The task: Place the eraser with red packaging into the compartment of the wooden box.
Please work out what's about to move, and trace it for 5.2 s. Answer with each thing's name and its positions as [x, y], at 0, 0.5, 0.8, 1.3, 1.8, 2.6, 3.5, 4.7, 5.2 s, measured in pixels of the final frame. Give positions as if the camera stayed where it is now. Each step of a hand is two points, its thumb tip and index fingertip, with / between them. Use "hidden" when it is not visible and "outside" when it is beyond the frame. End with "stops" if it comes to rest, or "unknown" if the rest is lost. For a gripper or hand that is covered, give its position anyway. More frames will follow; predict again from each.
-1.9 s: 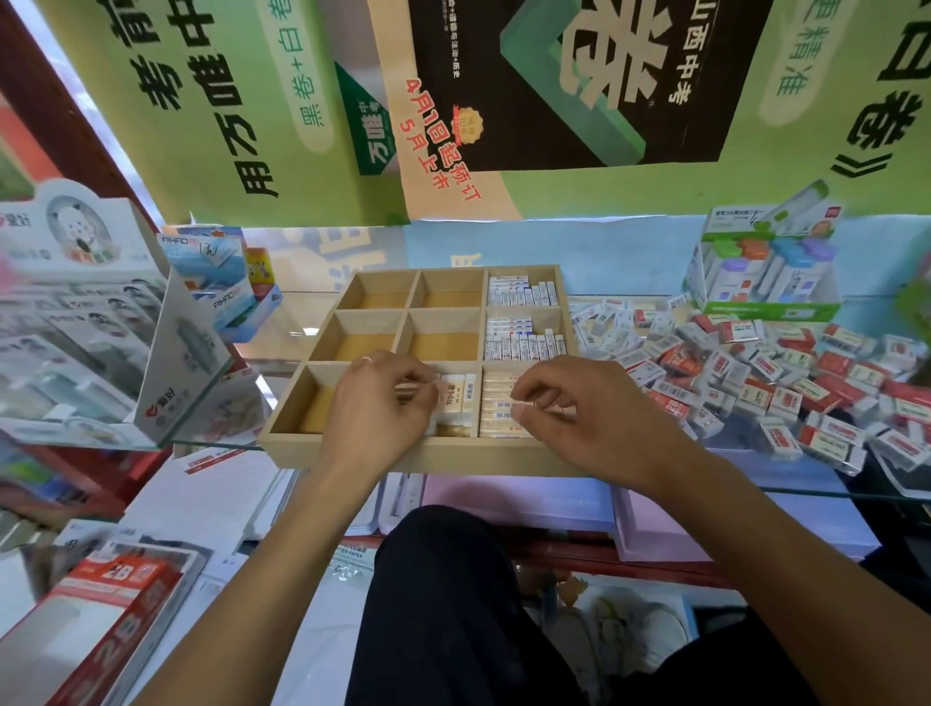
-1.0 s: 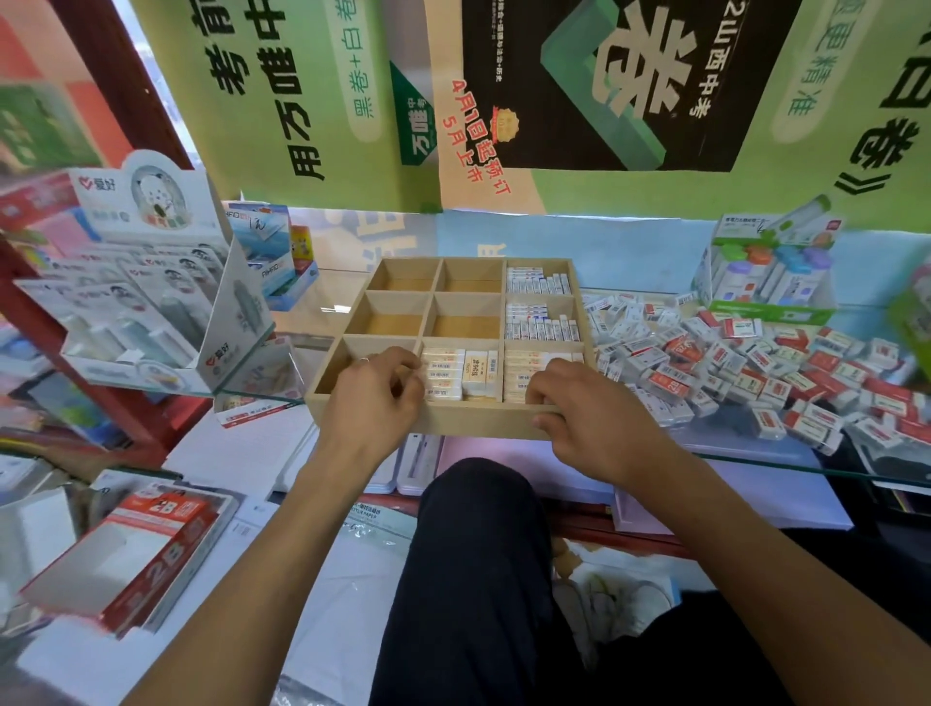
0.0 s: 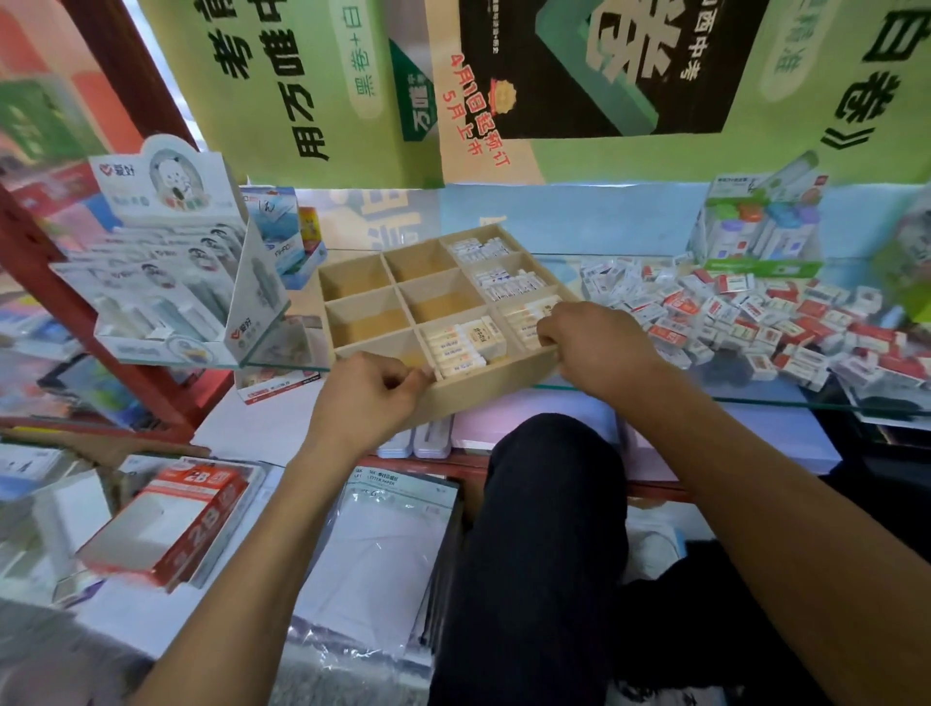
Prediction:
wooden nine-compartment box: [444, 314] [437, 310] [434, 314] [425, 317] [441, 312] [466, 312] [451, 311] stops
red and white packaged eraser: hidden hidden hidden hidden hidden hidden hidden [887, 339] [892, 358]
left hand: [425, 366]/[400, 407] [401, 340]/[407, 328] [392, 356]/[400, 333] [402, 362]/[411, 335] [474, 341]/[480, 322] [522, 327]/[528, 315] [671, 335]/[683, 316] [744, 358]/[783, 352] [798, 368]/[809, 355]
right hand: [571, 346]/[550, 344] [527, 322]/[545, 323] [487, 347]/[512, 350] [506, 336]/[509, 336] [540, 343]/[540, 311] [593, 331]/[586, 308] [775, 328]/[754, 320] [850, 401]/[852, 364] [903, 368]/[892, 347]

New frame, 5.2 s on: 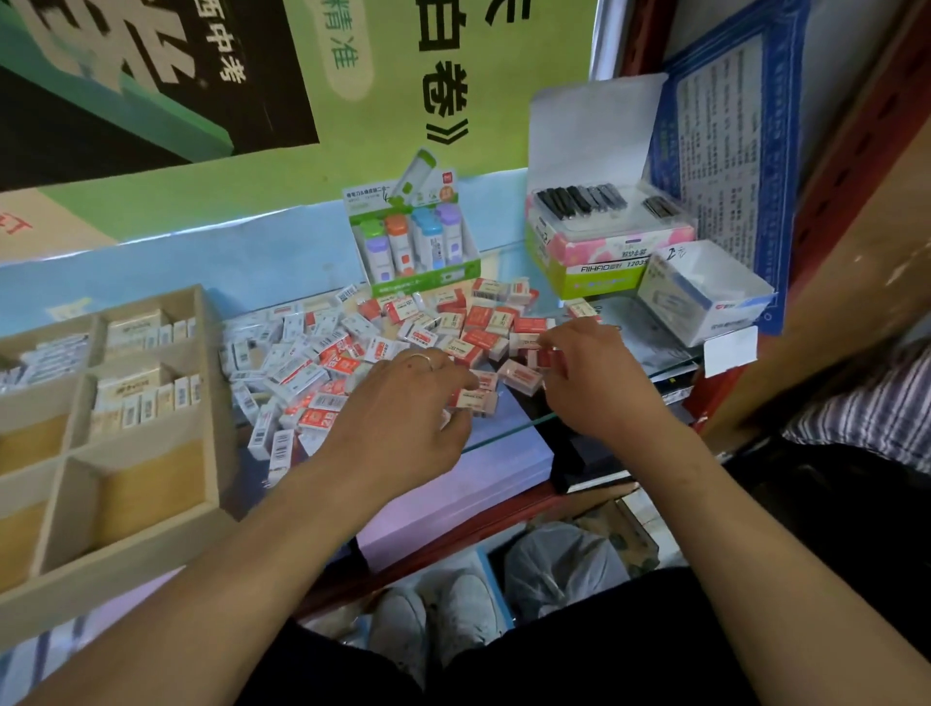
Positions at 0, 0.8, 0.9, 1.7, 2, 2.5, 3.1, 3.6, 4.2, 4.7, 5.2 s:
red and white packaged eraser: hidden [479, 389] [463, 376] [127, 473] [120, 442] [154, 464] [188, 445] [179, 443] [139, 457] stops
red and white packaged eraser: [543, 358] [560, 365] [562, 355] [199, 405] [182, 403] [259, 395] [243, 412] [237, 417] [102, 476] [91, 476] [94, 469]
red and white packaged eraser: hidden hidden hidden hidden hidden hidden hidden hidden [257, 436] [268, 429] [278, 427]
left hand: [459, 411]/[473, 384] [474, 399]/[491, 360] [467, 388]/[480, 346] [131, 489]/[136, 451] [129, 458]/[141, 429] [168, 480]/[134, 470] [184, 444]/[181, 432] [153, 449]/[165, 429] [115, 487]/[89, 475] [113, 481]/[125, 446] [110, 476]/[123, 430]
right hand: [554, 364]/[545, 340] [581, 380]/[578, 376] [577, 371]/[574, 362] [231, 410]/[221, 403] [210, 407]/[198, 400] [273, 399]/[276, 381] [264, 414]/[257, 406] [255, 421]/[254, 404] [252, 440]/[232, 424] [260, 433]/[256, 415] [264, 433]/[263, 413]

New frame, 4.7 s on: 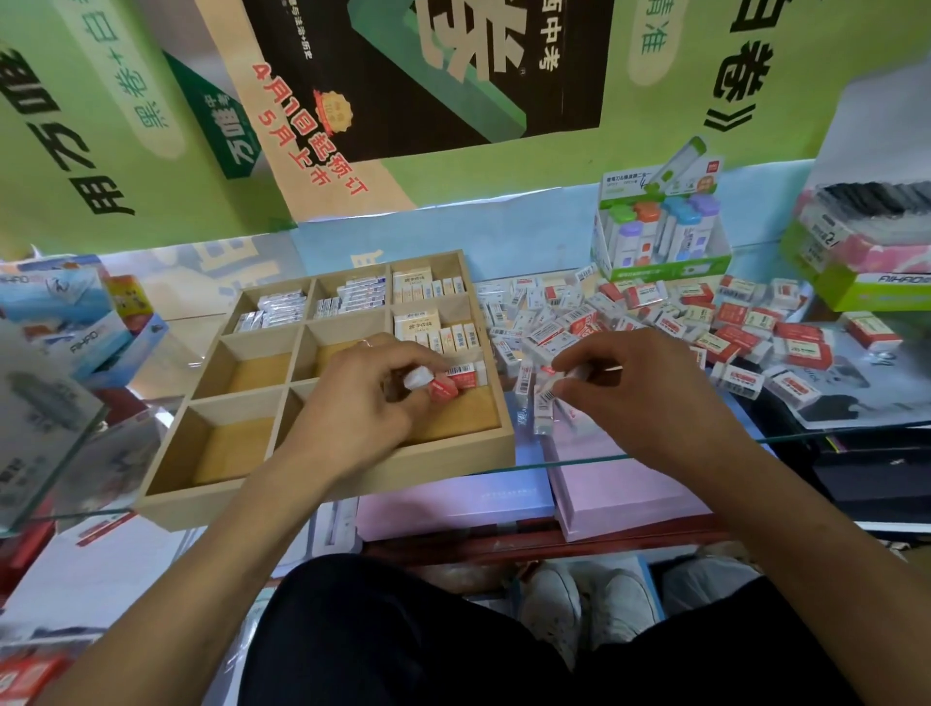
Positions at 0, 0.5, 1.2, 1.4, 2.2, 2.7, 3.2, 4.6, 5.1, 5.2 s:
red and white packaged eraser: [433, 384] [424, 381] [424, 381] [422, 369] [431, 377] [423, 376] [413, 375] [432, 394] [429, 389] [425, 391]
red and white packaged eraser: [560, 378] [570, 378] [567, 380] [564, 378] [558, 385] [553, 383] [526, 386] [516, 364] [508, 368] [500, 367]
left hand: [435, 393]/[453, 367] [426, 390]/[439, 356] [425, 388]/[443, 364] [421, 379]/[440, 355] [422, 370]/[431, 360] [421, 369]/[428, 343] [433, 390]/[422, 356] [435, 388]/[435, 372] [427, 390]/[440, 371] [412, 370]/[434, 358]
right hand: [555, 380]/[550, 364] [559, 381]/[555, 363] [563, 381]/[556, 366] [559, 382]/[554, 368] [552, 390]/[544, 378] [548, 390]/[541, 377] [530, 366]/[532, 371] [532, 365]/[533, 346] [519, 370]/[527, 348] [510, 370]/[519, 346]

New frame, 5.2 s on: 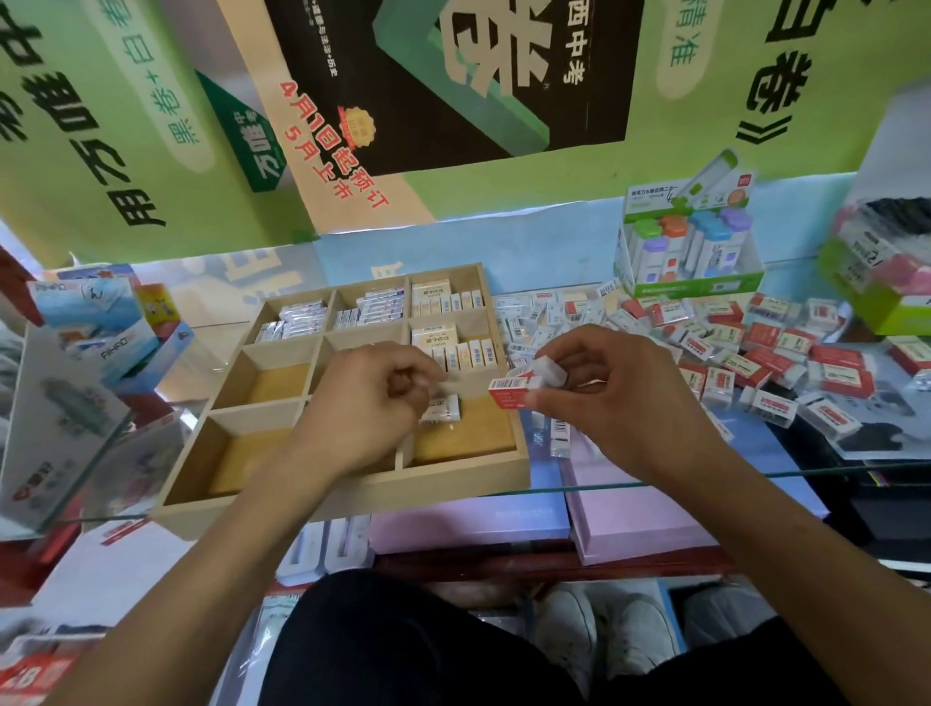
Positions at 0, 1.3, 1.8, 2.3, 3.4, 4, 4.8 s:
red and white packaged eraser: [439, 409] [475, 395] [491, 390] [492, 386] [484, 402] [431, 408] [431, 408]
red and white packaged eraser: [516, 389] [534, 389] [540, 388] [545, 388] [554, 390] [439, 416] [433, 432]
left hand: [427, 387]/[449, 376] [472, 401]/[473, 397] [492, 410]/[493, 383] [491, 407]/[490, 379] [472, 406]/[474, 400] [389, 404]/[407, 398] [385, 405]/[408, 393]
right hand: [526, 392]/[536, 367] [537, 384]/[549, 379] [542, 384]/[555, 375] [543, 385]/[558, 376] [552, 386]/[570, 377] [452, 422]/[434, 403] [436, 434]/[440, 418]

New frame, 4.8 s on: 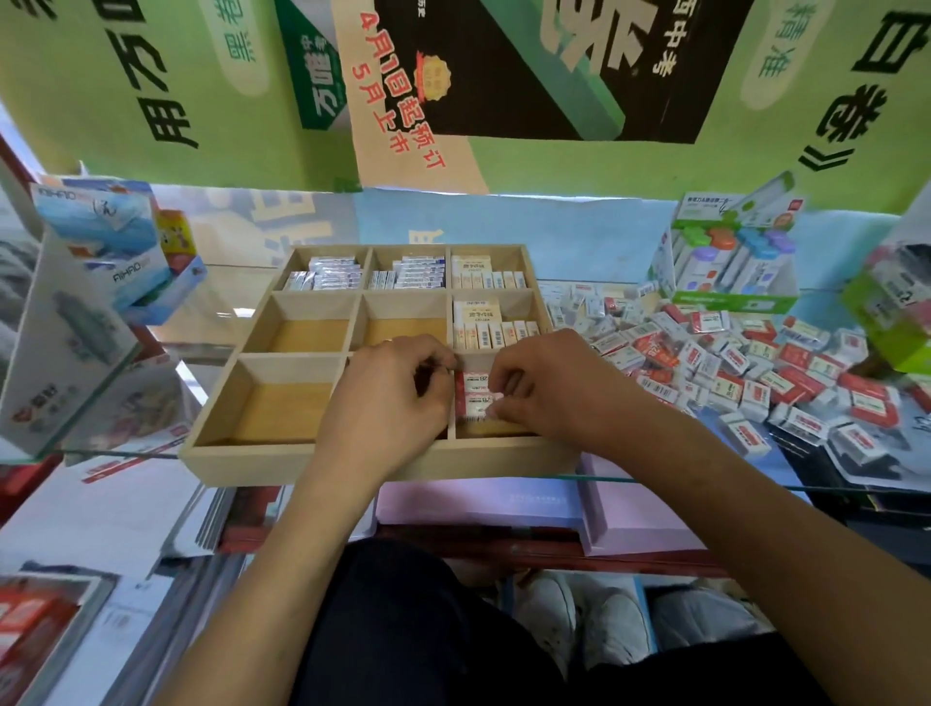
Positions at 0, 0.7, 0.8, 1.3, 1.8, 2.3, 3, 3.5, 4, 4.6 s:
red and white packaged eraser: hidden hidden hidden hidden [822, 364] [814, 345] [527, 400] [555, 401] [541, 402] [543, 400]
red and white packaged eraser: hidden hidden hidden [895, 403] [877, 413] [880, 387] [621, 370] [643, 384] [629, 395] [635, 397]
left hand: [442, 371]/[463, 363] [687, 393]/[697, 384] [705, 396]/[718, 386] [809, 388]/[794, 376] [837, 391]/[822, 341] [802, 372]/[815, 313] [506, 416]/[547, 399] [520, 409]/[559, 396] [530, 421]/[544, 399] [536, 414]/[549, 392]
right hand: [486, 408]/[490, 392] [805, 405]/[809, 403] [843, 418]/[848, 416] [913, 457]/[913, 428] [860, 418]/[867, 393] [838, 404]/[865, 360] [600, 388]/[613, 337] [625, 403]/[636, 356] [609, 415]/[619, 368] [618, 421]/[622, 373]

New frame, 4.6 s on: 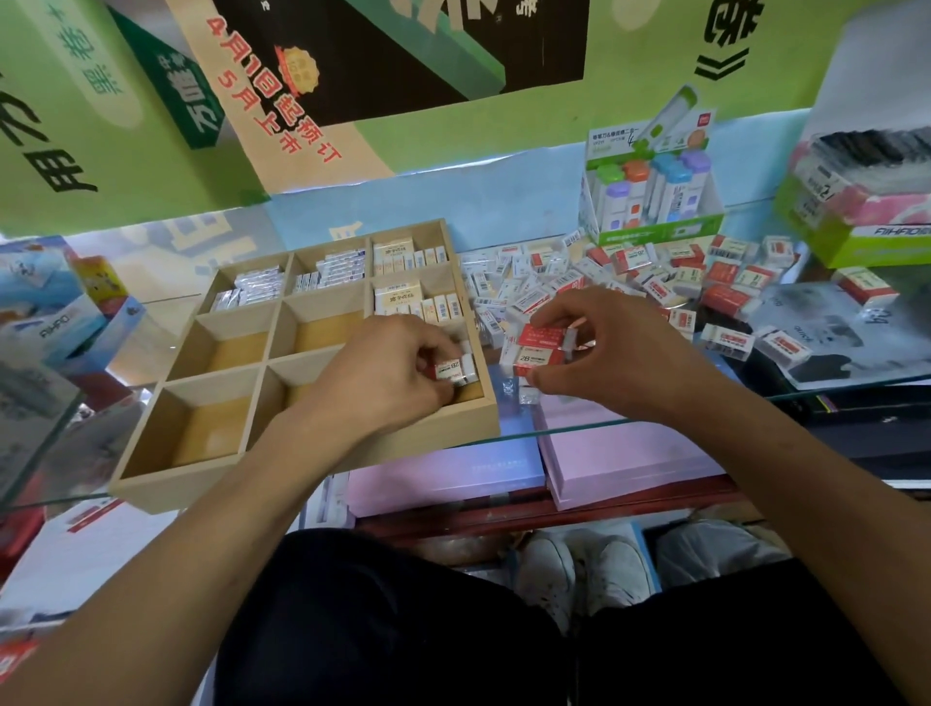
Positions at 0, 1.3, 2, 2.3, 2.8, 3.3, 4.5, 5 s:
red and white packaged eraser: [538, 349] [491, 338] [462, 377] [454, 378] [434, 353] [438, 364] [453, 385] [453, 385]
left hand: [454, 385]/[465, 360] [413, 397]/[441, 383] [399, 398]/[418, 397] [426, 398]/[414, 383] [414, 393]/[413, 376] [438, 386]/[440, 352] [464, 373]/[471, 361] [650, 306]/[681, 298]
right hand: [527, 376]/[526, 328] [480, 343]/[484, 318] [465, 378]/[457, 358] [453, 374]/[441, 363] [421, 337]/[452, 331] [449, 338]/[456, 365] [544, 358]/[536, 353] [765, 308]/[756, 305]

